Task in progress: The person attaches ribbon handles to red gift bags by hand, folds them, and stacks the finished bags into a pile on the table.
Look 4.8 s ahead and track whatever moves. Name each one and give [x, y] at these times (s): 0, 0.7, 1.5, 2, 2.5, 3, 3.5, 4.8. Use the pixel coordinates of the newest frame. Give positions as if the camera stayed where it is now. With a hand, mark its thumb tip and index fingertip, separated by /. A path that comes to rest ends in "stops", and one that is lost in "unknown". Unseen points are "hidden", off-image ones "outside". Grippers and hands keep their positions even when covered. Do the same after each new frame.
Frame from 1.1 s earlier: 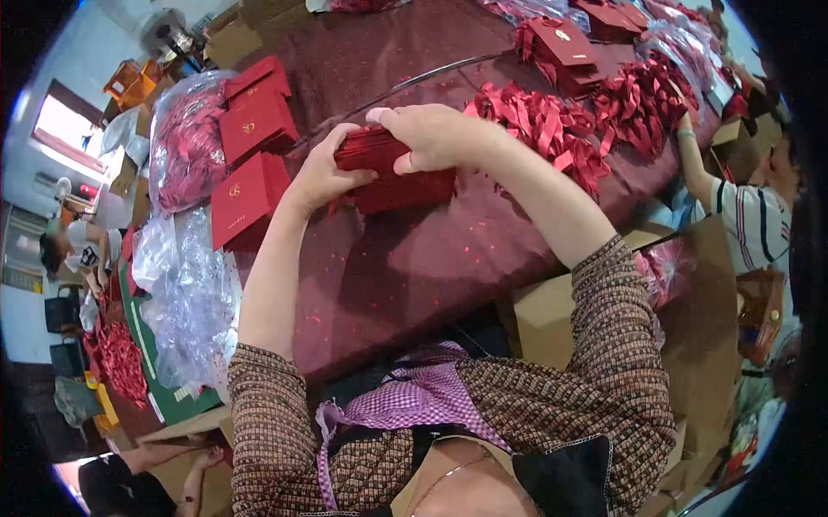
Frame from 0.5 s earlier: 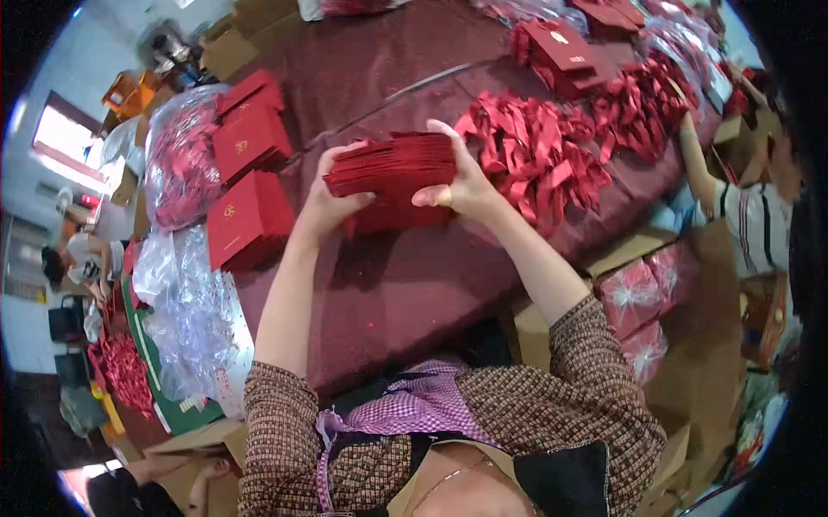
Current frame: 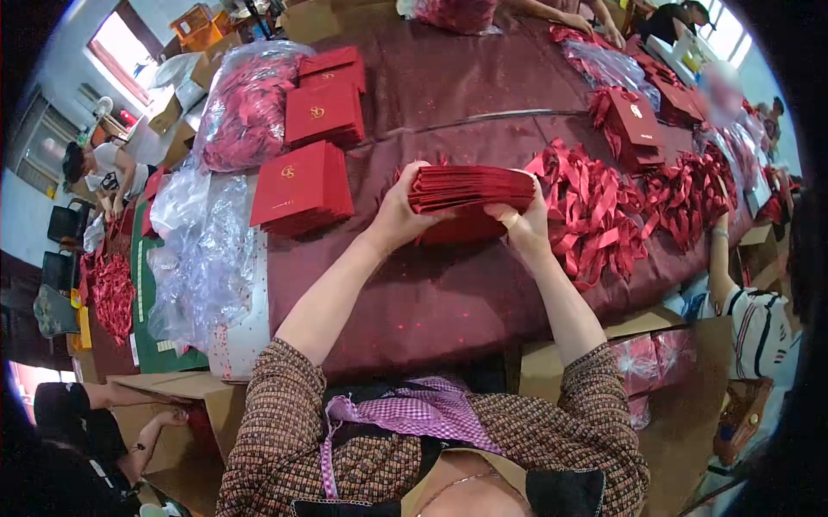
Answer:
stack of red gift bags with ribbon handles: [468, 202] [472, 203] [150, 234] [206, 208] [228, 206] [228, 202] stops
left hand: [452, 214]/[432, 168] [451, 200]/[442, 167] [131, 229]/[137, 216] [193, 200]/[201, 193] [218, 195]/[224, 196] [215, 189]/[213, 179] [189, 171]/[183, 166] [486, 414]/[490, 408]
right hand: [484, 208]/[506, 175] [489, 196]/[502, 169] [417, 277]/[413, 260] [426, 278]/[421, 260] [426, 278]/[423, 261] [424, 278]/[420, 263] [423, 282]/[419, 265] [497, 435]/[499, 429]

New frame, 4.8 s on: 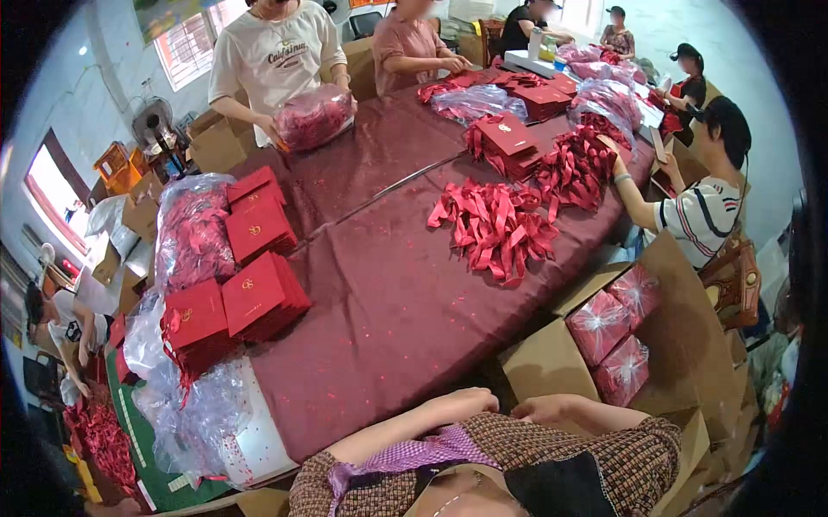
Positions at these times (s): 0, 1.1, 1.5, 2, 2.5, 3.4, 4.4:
left hand: [490, 417]/[492, 412] [497, 388]/[498, 391] [528, 396]/[524, 403] [520, 487]/[528, 477] [581, 400]/[587, 406] [564, 514]/[574, 509] outside/[561, 511]
right hand: [512, 431]/[512, 428] [522, 431]/[518, 436] [561, 451]/[554, 459] [553, 489]/[552, 498] [604, 414]/[599, 422] outside outside/[558, 516]

